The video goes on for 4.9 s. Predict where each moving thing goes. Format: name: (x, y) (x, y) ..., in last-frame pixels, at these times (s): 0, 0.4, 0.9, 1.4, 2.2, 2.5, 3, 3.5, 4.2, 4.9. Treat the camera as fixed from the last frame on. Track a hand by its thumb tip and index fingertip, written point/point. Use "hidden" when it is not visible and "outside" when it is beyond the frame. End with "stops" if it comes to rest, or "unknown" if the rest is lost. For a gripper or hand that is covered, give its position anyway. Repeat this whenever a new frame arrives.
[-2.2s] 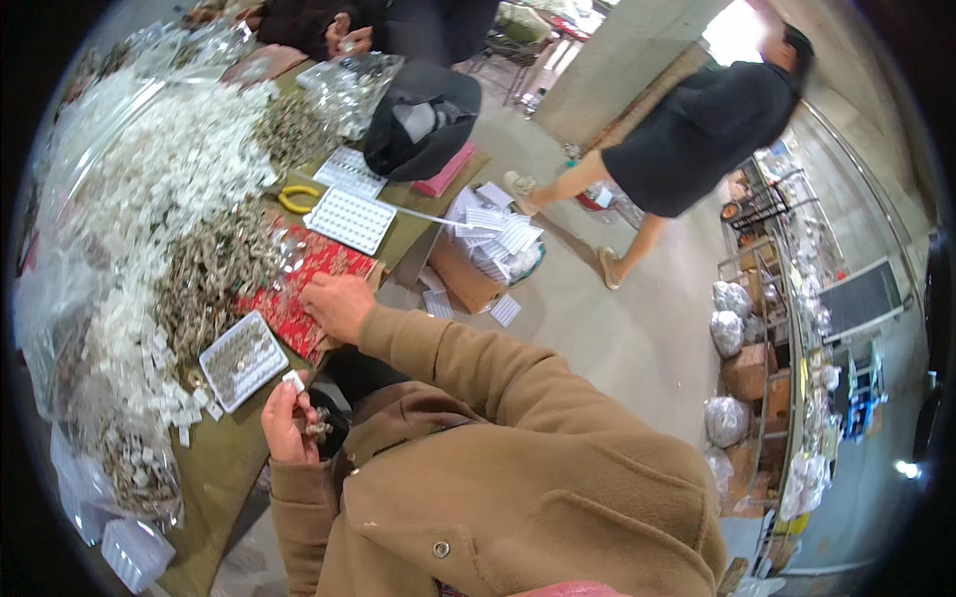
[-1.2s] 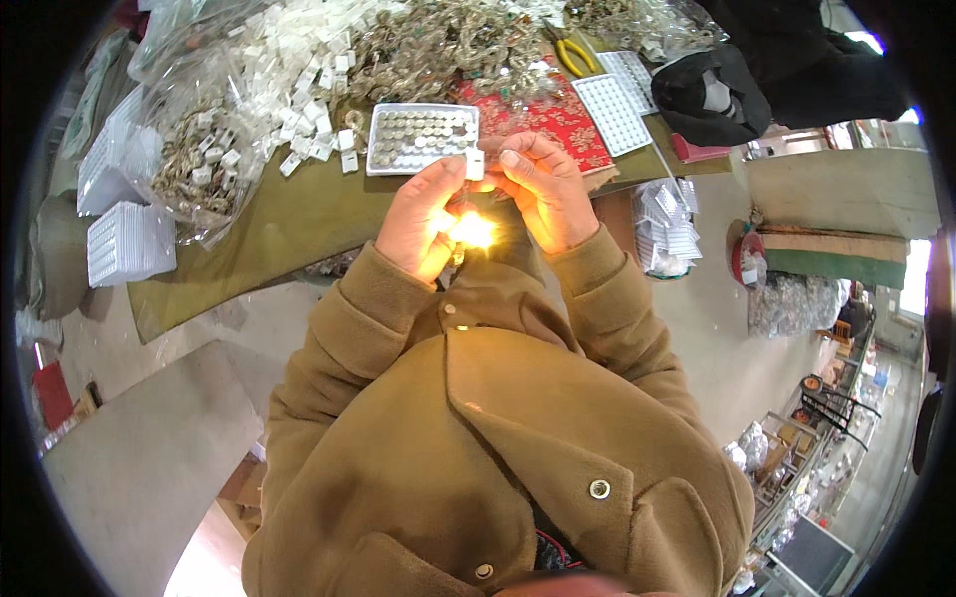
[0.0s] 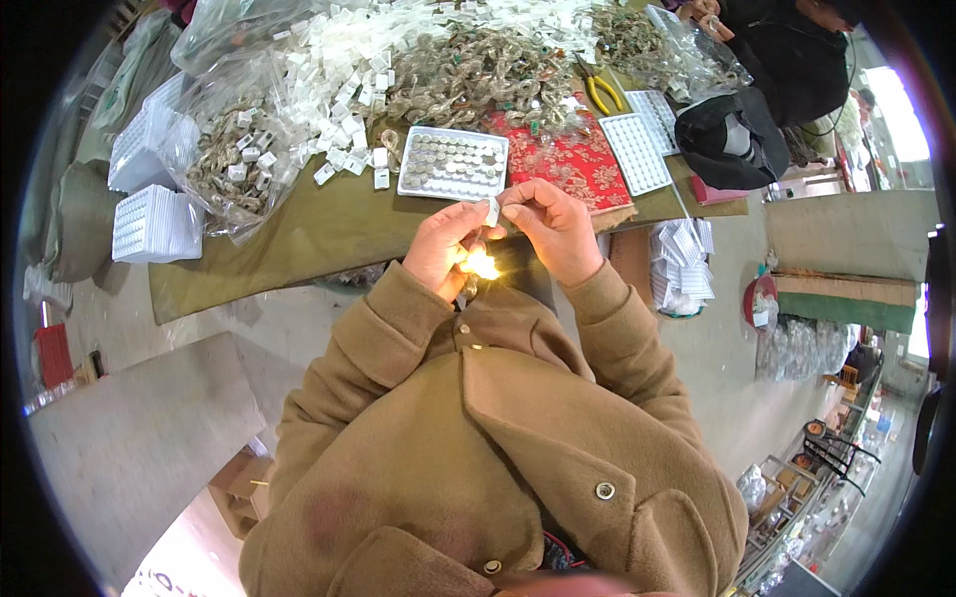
LED string bundle with white battery case: (485, 239) (488, 229) (371, 174) hidden hidden hidden hidden hidden hidden hidden
coiled LED wire string: hidden hidden hidden hidden (398, 191) (426, 207) (461, 231) (464, 197) (477, 227) (474, 239)
left hand: (479, 204)/(490, 213) (487, 215)/(486, 224) (369, 156)/(384, 153) (265, 149)/(262, 126) (371, 170)/(385, 162) (410, 181)/(416, 195) (446, 212)/(449, 216) (454, 207)/(452, 200) (451, 220)/(449, 214) (369, 191)/(369, 183)
right hand: (509, 209)/(506, 204) (508, 220)/(506, 214) (463, 155)/(460, 150) (392, 149)/(390, 130) (413, 181)/(405, 171) (457, 189)/(441, 166) (478, 203)/(473, 189) (474, 197)/(472, 189) (491, 196)/(492, 188) (470, 202)/(474, 198)

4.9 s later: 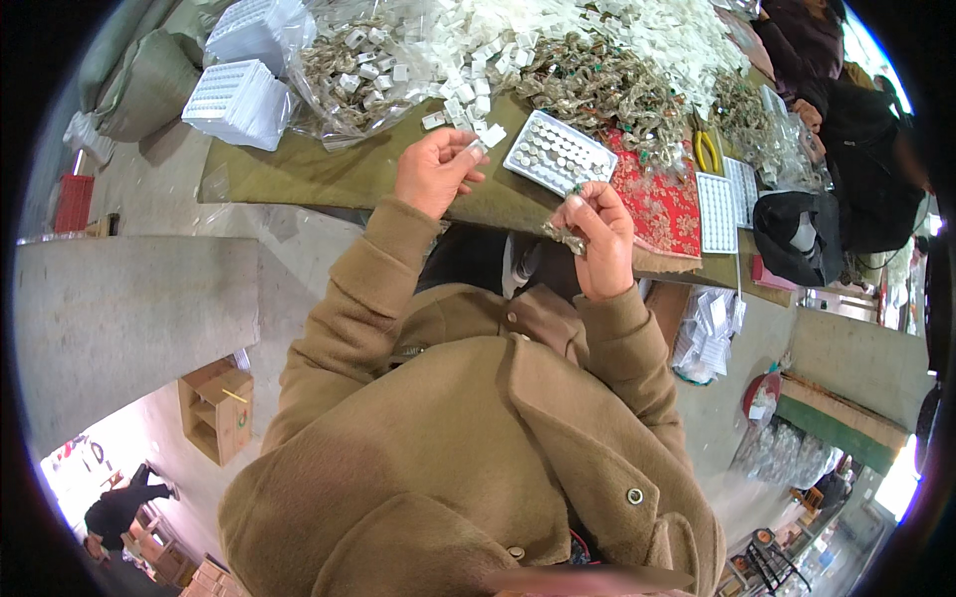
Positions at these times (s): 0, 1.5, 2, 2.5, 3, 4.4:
coiled LED wire string: (565, 234) (551, 238) (554, 247) (579, 218) (568, 228) (550, 233)
small white plastic battery case: (478, 146) (559, 175) (554, 178) (544, 180) (536, 182) (545, 188)
left hand: (477, 151)/(477, 145) (538, 196)/(544, 165) (541, 188)/(544, 177) (531, 180)/(539, 176) (515, 176)/(522, 176) (531, 196)/(542, 193)
right hand: (574, 199)/(578, 197) (557, 200)/(558, 198) (550, 207)/(557, 198) (564, 212)/(570, 187) (555, 216)/(570, 211) (585, 174)/(583, 161)

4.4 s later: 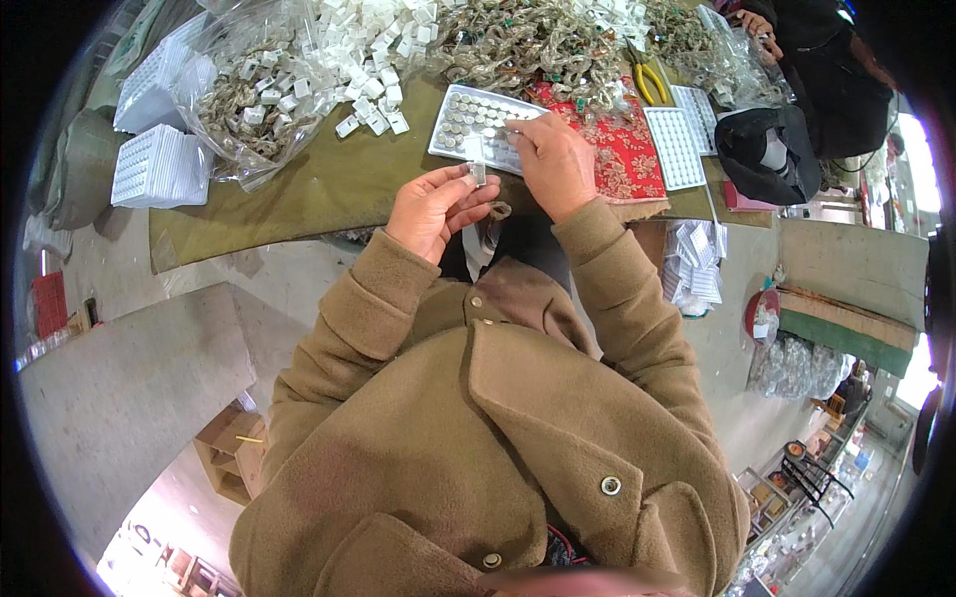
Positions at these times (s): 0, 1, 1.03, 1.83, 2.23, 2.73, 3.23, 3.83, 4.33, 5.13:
coiled LED wire string: (496, 210) (495, 213) (495, 212) (489, 198) (493, 208) (493, 234) (512, 246) (527, 234) (536, 234) (502, 248)
small white plastic battery case: (476, 166) (483, 165) (483, 164) (468, 156) (488, 171) (502, 172) (505, 192) (512, 203) (535, 212) (523, 192)
left hand: (466, 177)/(478, 170) (479, 186)/(483, 172) (478, 185)/(483, 172) (463, 169)/(476, 164) (485, 185)/(493, 176) (489, 192)/(498, 173) (478, 191)/(502, 198) (492, 186)/(510, 202) (531, 217)/(540, 220) (508, 184)/(526, 195)
right hand: (519, 139)/(514, 125) (501, 187)/(497, 177) (501, 188)/(496, 178) (510, 148)/(512, 137) (504, 179)/(504, 173) (507, 174)/(519, 160) (510, 180)/(486, 176) (511, 225)/(508, 186) (564, 205)/(559, 182) (577, 177)/(562, 160)

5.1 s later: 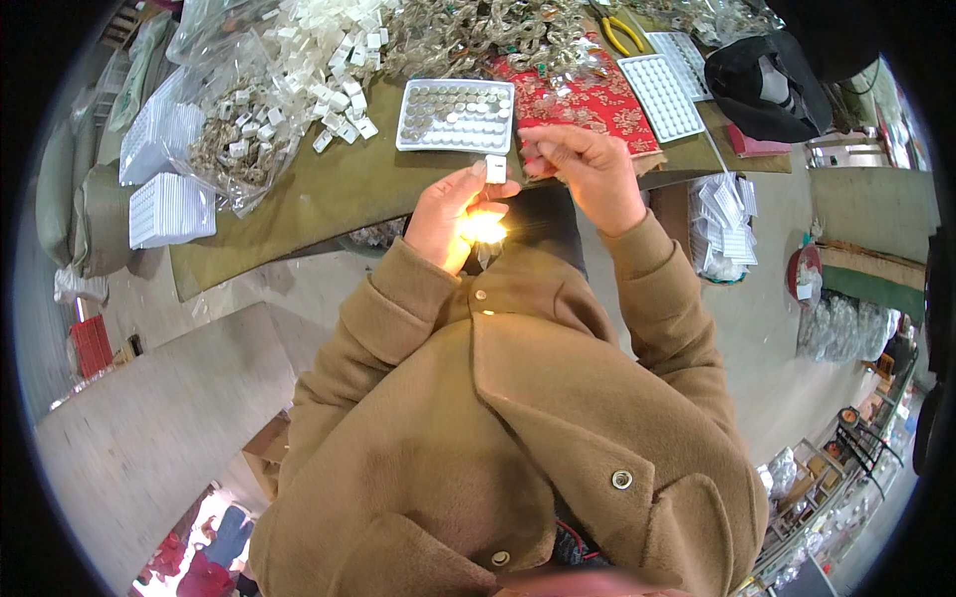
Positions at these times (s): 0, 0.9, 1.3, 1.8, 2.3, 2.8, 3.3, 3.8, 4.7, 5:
coiled LED wire string: (484, 230) (467, 242) (464, 233) (474, 216) (486, 210) hidden hidden hidden hidden hidden
small white plastic battery case: (496, 170) (484, 176) (481, 168) (476, 153) (455, 164) hidden hidden hidden hidden hidden
coiled LED wire string: hidden hidden hidden (556, 79) (579, 81) (508, 158) (509, 161) (471, 166) (483, 188) (483, 189)
left hand: (477, 165)/(502, 173) (476, 169)/(488, 181) (478, 163)/(479, 174) (472, 147)/(492, 145) (452, 142)/(465, 141) (480, 157)/(482, 119) (495, 168)/(493, 169) (453, 168)/(453, 167) (381, 118)/(356, 103) (387, 117)/(374, 115)
right hand: (546, 144)/(527, 129) (505, 172)/(503, 167) (505, 170)/(498, 161) (537, 73)/(556, 73) (576, 72)/(580, 68) (521, 160)/(508, 150) (503, 156)/(497, 147) (480, 150)/(474, 141) (482, 144)/(484, 135) (484, 143)/(482, 136)

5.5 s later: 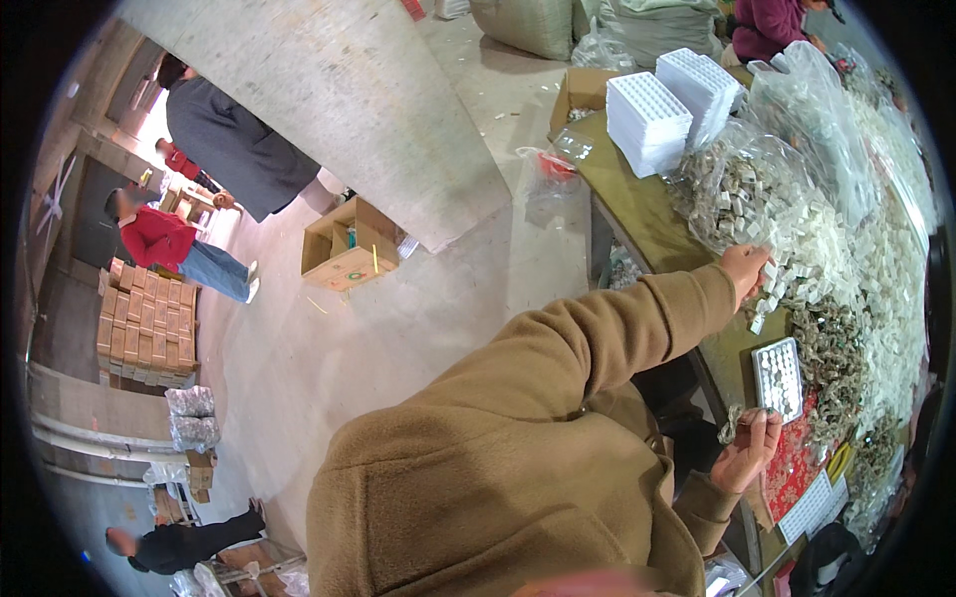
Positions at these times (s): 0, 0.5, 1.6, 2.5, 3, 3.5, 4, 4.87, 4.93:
coiled LED wire string: (730, 425) (740, 445) (732, 438) (727, 421) (725, 430) (732, 415) (717, 414) (716, 390) (716, 389)
small white plastic battery case: (766, 270) (766, 384) (763, 410) (772, 398) (765, 386) (758, 375) (753, 375) (741, 351) (741, 350)
left hand: (769, 254)/(768, 267) (763, 415)/(777, 396) (758, 409)/(763, 404) (755, 396)/(768, 388) (756, 389)/(754, 388) (755, 371)/(758, 379) (751, 363)/(752, 374) (734, 358)/(743, 359) (735, 356)/(743, 358)
right hand: (763, 415)/(766, 411) (773, 418)/(769, 405) (760, 427)/(759, 419) (756, 413)/(756, 411) (746, 411)/(753, 408) (751, 414)/(759, 417) (744, 410)/(752, 409) (771, 369)/(771, 364) (770, 371)/(770, 365)

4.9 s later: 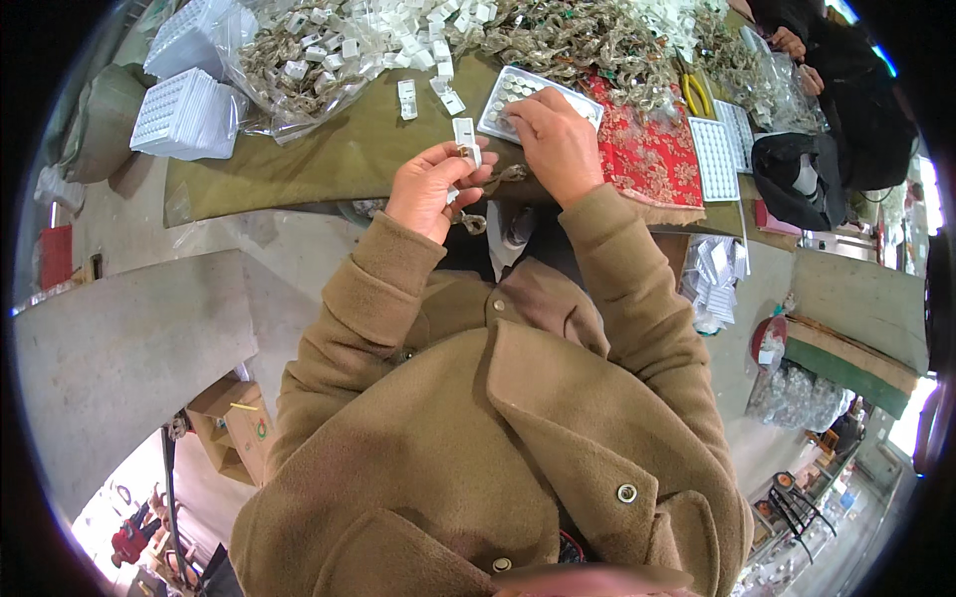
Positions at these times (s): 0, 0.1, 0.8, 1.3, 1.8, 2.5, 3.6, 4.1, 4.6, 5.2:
coiled LED wire string: (490, 197) (489, 197) (485, 189) (480, 213) (478, 226) (464, 215) (542, 219) (542, 249) (548, 253) (554, 241)
small white plastic battery case: (468, 142) (467, 141) (467, 130) (485, 136) (495, 145) (462, 127) (544, 160) (556, 183) (554, 186) (578, 206)
left hand: (468, 156)/(481, 142) (467, 154)/(479, 142) (463, 145)/(480, 139) (481, 152)/(492, 144) (491, 164)/(495, 150) (461, 140)/(472, 140) (529, 177)/(541, 170) (533, 180)/(549, 191) (534, 169)/(560, 190) (572, 204)/(585, 210)
right hand: (519, 116)/(513, 111) (520, 118)/(514, 113) (510, 126)/(512, 115) (518, 139)/(522, 126) (512, 164)/(506, 155) (506, 116)/(501, 104) (556, 161)/(546, 151) (569, 173)/(543, 165) (558, 208)/(550, 166) (635, 181)/(635, 166)

